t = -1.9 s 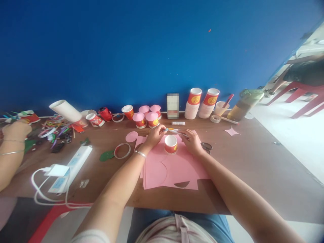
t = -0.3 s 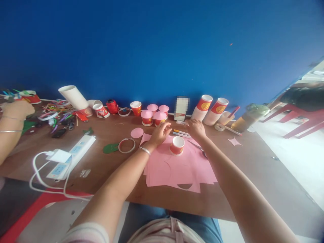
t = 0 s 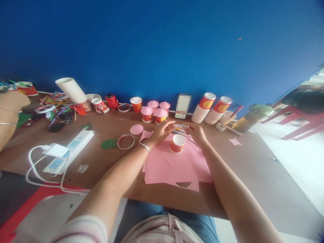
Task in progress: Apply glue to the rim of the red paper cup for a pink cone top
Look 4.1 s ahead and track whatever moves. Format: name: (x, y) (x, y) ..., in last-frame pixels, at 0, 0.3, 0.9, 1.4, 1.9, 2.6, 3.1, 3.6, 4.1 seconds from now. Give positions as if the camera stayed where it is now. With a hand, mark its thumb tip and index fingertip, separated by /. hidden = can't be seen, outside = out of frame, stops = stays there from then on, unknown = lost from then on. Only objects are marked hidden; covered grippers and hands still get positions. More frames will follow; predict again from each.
white glue tube: (181, 126) (181, 128) (188, 126) (196, 125) (189, 147) (187, 150) (186, 152) stops
small white glue cap: (176, 126) (178, 125) (183, 125) (190, 125) (180, 148) (179, 151) (178, 154) stops
left hand: (175, 129)/(174, 121) (175, 128)/(176, 127) (169, 131)/(167, 130) (169, 138)/(168, 129) (183, 153)/(182, 147) (183, 155)/(181, 152) (183, 156)/(179, 156) (184, 157)/(176, 159) (184, 157)/(179, 156)
right hand: (184, 126)/(181, 126) (182, 129)/(179, 130) (191, 125)/(190, 126) (202, 125)/(198, 124) (193, 148)/(188, 142) (194, 152)/(190, 149) (192, 151)/(189, 156) (191, 150)/(191, 164) (191, 152)/(188, 157)

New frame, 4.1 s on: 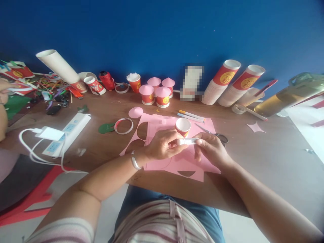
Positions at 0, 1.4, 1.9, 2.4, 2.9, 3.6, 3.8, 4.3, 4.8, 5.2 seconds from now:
white glue tube: (189, 141) (205, 132) (206, 129) (209, 124) (210, 124) (215, 114) (208, 114) (204, 117) (205, 120) (204, 123)
small white glue cap: (180, 142) hidden (171, 113) (174, 111) stops
left hand: (187, 145)/(181, 144) (166, 123)/(166, 118) (172, 113)/(173, 114) (164, 113)/(172, 105) (187, 141)/(185, 121) (188, 134)/(185, 122) (188, 134)/(184, 122) (188, 133)/(188, 124) (190, 133)/(189, 126) (189, 134)/(186, 124)
right hand: (196, 140)/(193, 145) (212, 125)/(206, 128) (213, 122)/(208, 128) (217, 120)/(209, 124) (210, 123)/(208, 126) (210, 111)/(210, 116) (201, 109)/(205, 118) (194, 114)/(201, 120) (196, 117)/(202, 121) (196, 120)/(201, 122)

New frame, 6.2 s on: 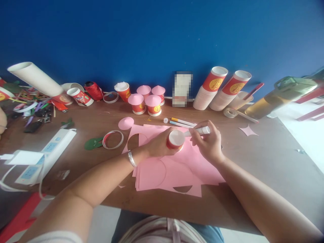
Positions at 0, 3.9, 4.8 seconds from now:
white glue tube: (198, 132) (174, 121) (176, 123)
right hand: (189, 128)/(195, 132) (166, 124)/(174, 122) (166, 127)/(173, 125)

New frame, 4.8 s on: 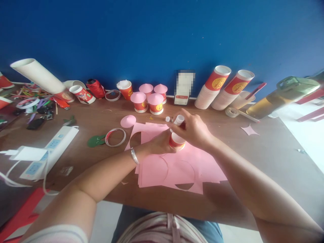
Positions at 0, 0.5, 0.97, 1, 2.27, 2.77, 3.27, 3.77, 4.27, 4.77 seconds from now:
white glue tube: (179, 121) (181, 132) (177, 133) (177, 134) (185, 137) (183, 152) (192, 163) (196, 154) (199, 152) (197, 150)
right hand: (169, 125)/(176, 123) (174, 134)/(177, 131) (170, 137)/(173, 133) (170, 137)/(173, 134) (179, 137)/(182, 136) (176, 150)/(179, 149) (186, 160)/(184, 155) (188, 151)/(188, 147) (191, 150)/(191, 145) (190, 148)/(190, 146)

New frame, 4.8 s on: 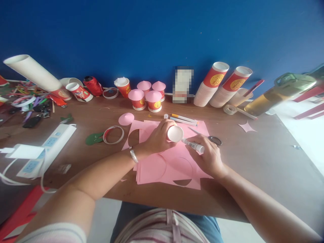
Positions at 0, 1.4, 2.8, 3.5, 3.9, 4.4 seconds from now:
white glue tube: (194, 146) (200, 135) (202, 130) (201, 131) (203, 137) (198, 143)
left hand: (177, 139)/(177, 128) (183, 146)/(177, 130) (182, 147)/(178, 128) (180, 144)/(176, 122) (181, 143)/(177, 129) (183, 145)/(179, 134)
right hand: (188, 144)/(188, 142) (199, 132)/(198, 138) (201, 129)/(201, 131) (199, 130)/(199, 130) (198, 135)/(200, 136) (192, 143)/(195, 140)

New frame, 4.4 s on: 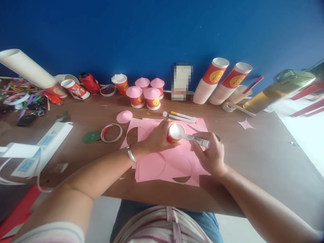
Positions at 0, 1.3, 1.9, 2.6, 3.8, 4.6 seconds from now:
white glue tube: (197, 140) (193, 144) (193, 139) (184, 140) stops
left hand: (181, 142)/(177, 131) (181, 142)/(175, 128) (181, 150)/(174, 121) (185, 145)/(177, 139) stops

